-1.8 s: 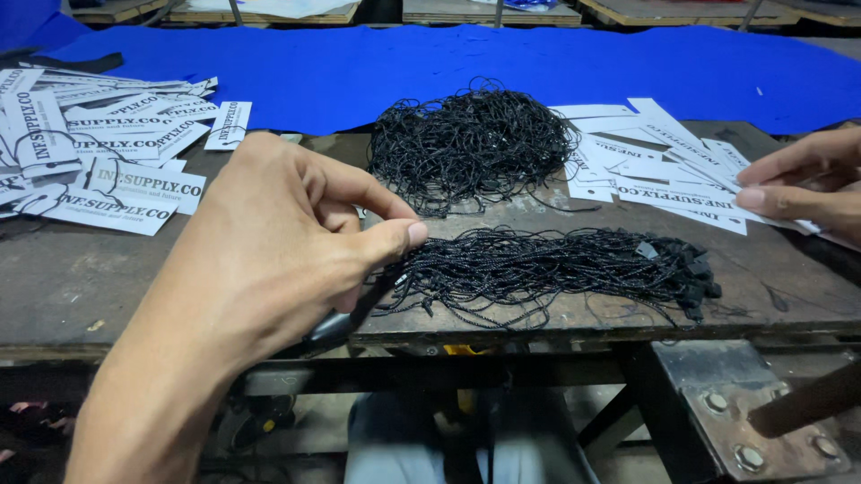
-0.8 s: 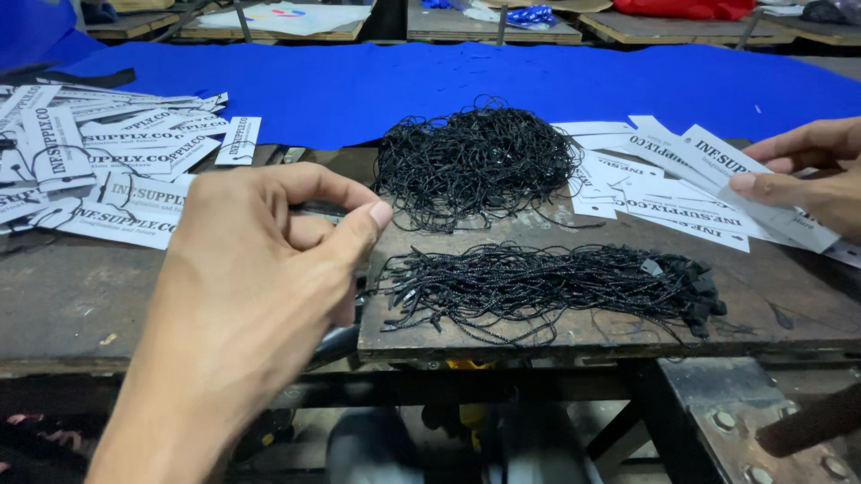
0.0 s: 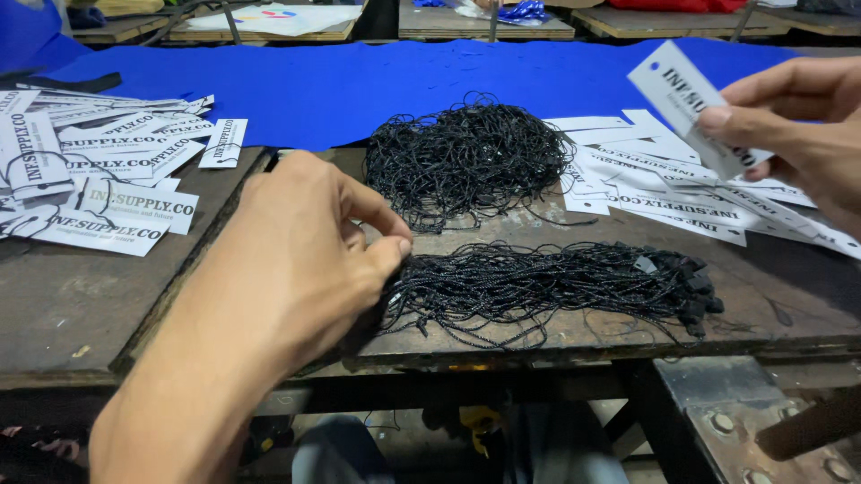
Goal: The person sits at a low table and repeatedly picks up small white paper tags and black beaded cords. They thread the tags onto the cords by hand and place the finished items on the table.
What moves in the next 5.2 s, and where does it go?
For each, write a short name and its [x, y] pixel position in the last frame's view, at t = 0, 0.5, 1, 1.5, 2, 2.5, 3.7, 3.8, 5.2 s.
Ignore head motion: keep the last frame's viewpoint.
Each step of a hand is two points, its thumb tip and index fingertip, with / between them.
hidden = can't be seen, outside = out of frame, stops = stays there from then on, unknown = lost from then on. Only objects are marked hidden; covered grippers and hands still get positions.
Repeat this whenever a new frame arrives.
white paper tag: [697, 110] [622, 148] [613, 214] [613, 214] [613, 214] [613, 214] [613, 214] [613, 214] [574, 207]
black beaded cord: hidden hidden hidden hidden hidden [615, 220] [583, 183] [586, 180] [450, 135]
left hand: [383, 243]/[414, 270] [408, 143]/[434, 181] [385, 206]/[404, 231] [421, 198]/[443, 209] [446, 212]/[472, 223] [699, 249]/[638, 200] [439, 173]/[437, 183] [439, 168]/[435, 192] [451, 75]/[444, 64]
right hand: [702, 120]/[716, 118] [627, 159]/[637, 142] [627, 198]/[611, 191] [645, 235]/[628, 240] [650, 263]/[642, 255] [621, 211]/[624, 219] [759, 178]/[743, 180] [754, 178]/[741, 181] [585, 215]/[562, 204]

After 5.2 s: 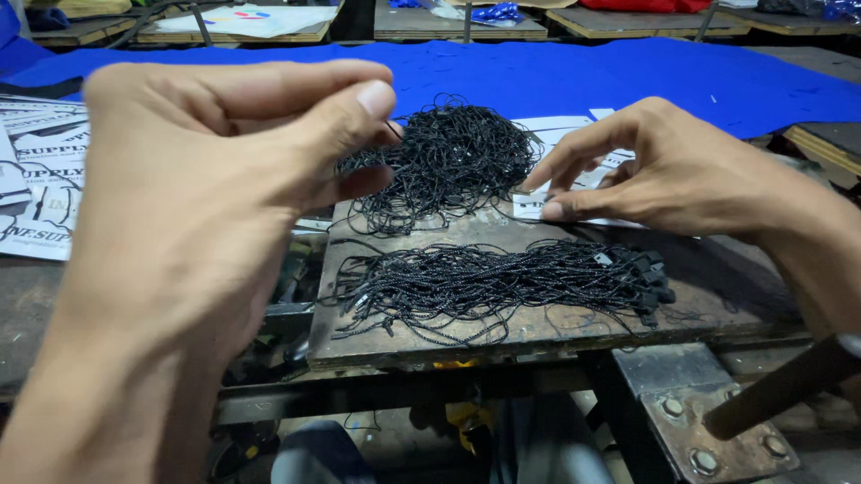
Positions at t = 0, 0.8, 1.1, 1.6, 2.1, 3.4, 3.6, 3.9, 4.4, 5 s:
white paper tag: [541, 206] [583, 180] [593, 149] [572, 160] [576, 151] [542, 133] [546, 138] [546, 132] [563, 131] [550, 156]
black beaded cord: [398, 140] [450, 209] [463, 220] [475, 205] [482, 201] [477, 194] [479, 194] [472, 168] [472, 83] [426, 108]
left hand: [394, 83]/[390, 72] [448, 138]/[437, 117] [463, 157]/[466, 140] [477, 160]/[483, 153] [480, 154]/[486, 161] [458, 97]/[484, 125] [450, 104]/[482, 148] [438, 85]/[483, 132] [401, 8]/[447, 30] [328, 70]/[375, 84]
right hand: [543, 214]/[524, 204] [566, 187]/[580, 185] [569, 163]/[591, 132] [542, 146]/[534, 127] [550, 131]/[534, 114] [518, 173]/[502, 103] [510, 182]/[497, 110] [514, 176]/[515, 117] [533, 164]/[536, 122] [529, 184]/[521, 142]

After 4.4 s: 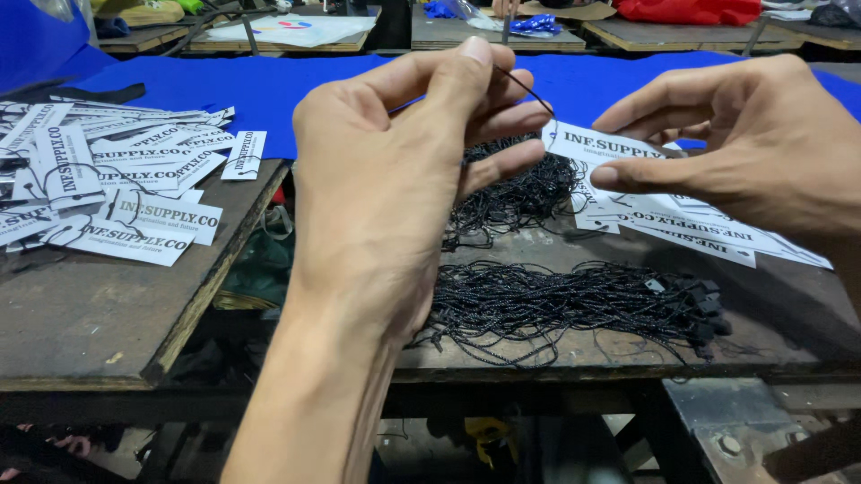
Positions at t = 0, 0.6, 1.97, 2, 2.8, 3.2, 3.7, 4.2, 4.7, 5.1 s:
white paper tag: [612, 151] [595, 175] [616, 146] [616, 145] [593, 151] [565, 205] [563, 198] [551, 179] [538, 165] [532, 142]
black beaded cord: [549, 114] [512, 142] [548, 197] [548, 197] [543, 190] [493, 231] [496, 235] [494, 194] [498, 186] [487, 161]
left hand: [489, 44]/[526, 62] [424, 106]/[460, 116] [542, 257]/[543, 264] [542, 258]/[546, 273] [522, 241]/[532, 229] [499, 207]/[495, 193] [467, 168]/[478, 192] [481, 190]/[492, 209] [510, 210]/[496, 217] [508, 218]/[495, 204]
right hand: [590, 188]/[593, 145] [582, 207]/[575, 163] [600, 178]/[612, 145] [600, 177]/[612, 144] [618, 184]/[590, 172] [567, 243]/[547, 201] [558, 230]/[554, 192] [533, 209]/[541, 175] [523, 189]/[538, 159] [524, 169]/[534, 148]

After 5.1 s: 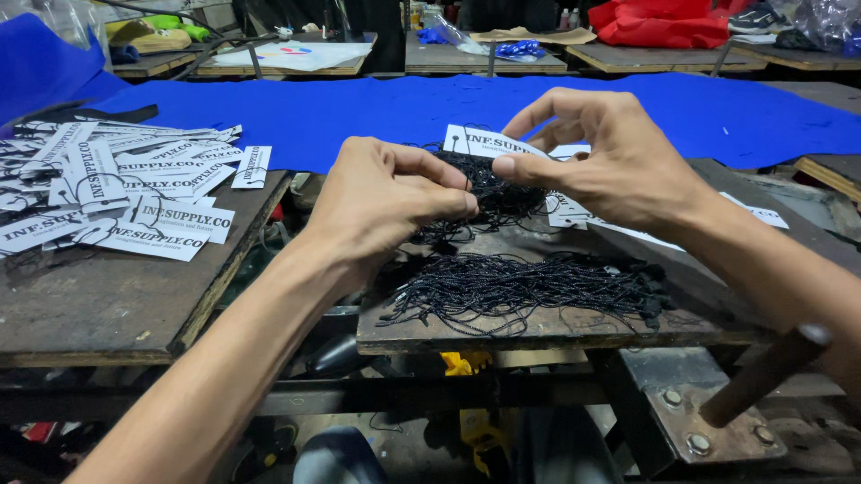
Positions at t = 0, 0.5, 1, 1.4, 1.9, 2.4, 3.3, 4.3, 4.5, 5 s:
white paper tag: [500, 147] [502, 177] [525, 165] [525, 153] [511, 143] [504, 121] [227, 141] [132, 243] stops
black beaded cord: [461, 161] [458, 197] [467, 187] [469, 162] [458, 144] [464, 120] [186, 145] hidden hidden [95, 242]
left hand: [480, 207]/[470, 197] [450, 181]/[460, 175] [482, 174]/[478, 172] [465, 157]/[464, 159] [461, 170]/[456, 178] [483, 162]/[469, 151] [230, 131]/[207, 123] [195, 173]/[191, 163] [270, 174]/[297, 160] [451, 206]/[466, 200]
right hand: [494, 168]/[503, 152] [513, 198]/[491, 169] [507, 200]/[506, 161] [507, 186]/[516, 146] [496, 173]/[512, 133] [496, 148]/[506, 114] [546, 157]/[547, 131] [608, 174]/[608, 173] [591, 204]/[585, 204] [627, 241]/[619, 259]

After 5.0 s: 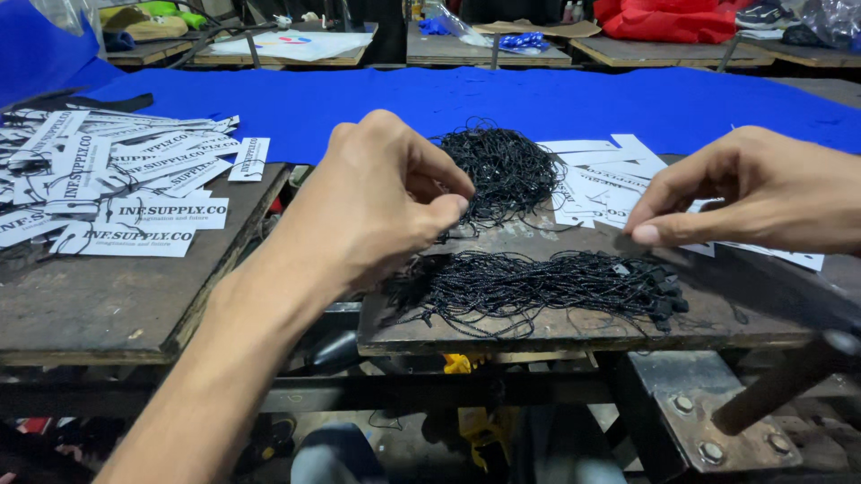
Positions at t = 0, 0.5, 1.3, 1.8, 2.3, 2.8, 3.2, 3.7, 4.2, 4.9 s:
black beaded cord: hidden hidden [592, 219] [598, 196] [553, 206] [522, 224] [503, 235] [518, 219] [520, 223] [523, 224]
left hand: [459, 203]/[473, 197] [517, 218]/[529, 227] [587, 246]/[597, 220] [570, 241]/[561, 185] [448, 239]/[459, 197] [452, 254]/[467, 250] [444, 244]/[471, 248] [487, 210]/[488, 197] [497, 201]/[513, 196] [511, 206]/[516, 199]
right hand: [638, 241]/[629, 259] [652, 249]/[644, 264] [595, 205]/[605, 215] [625, 180]/[640, 189] [650, 178]/[651, 191] [598, 176]/[606, 175] [587, 183]/[584, 182] [627, 215]/[636, 210] [639, 218]/[638, 209] [630, 220]/[633, 219]

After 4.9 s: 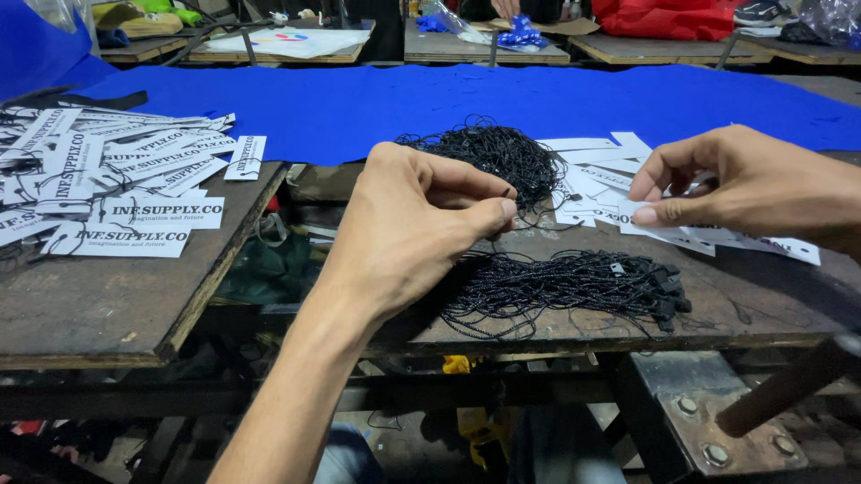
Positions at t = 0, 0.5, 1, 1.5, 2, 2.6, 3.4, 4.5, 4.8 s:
white paper tag: [662, 219] [654, 199] [642, 183] [593, 194] [559, 176] [553, 179] [551, 189] [544, 190] [540, 190]
black beaded cord: [525, 225] [524, 224] [526, 226] [501, 228] [499, 225] [494, 232] [502, 185] [482, 198] [480, 165]
left hand: [513, 207]/[518, 199] [513, 205]/[519, 197] [519, 205]/[520, 197] [508, 206]/[504, 201] [497, 204]/[502, 199] [504, 203]/[503, 194] [526, 201]/[509, 165] [478, 167]/[495, 161] [488, 111]/[496, 110]
right hand: [632, 219]/[635, 219] [618, 176]/[612, 192] [639, 140]/[636, 148] [636, 172]/[618, 149] [617, 178]/[604, 164] [613, 185]/[594, 171] [608, 192]/[593, 179] [583, 220]/[577, 180] [580, 219]/[575, 181]

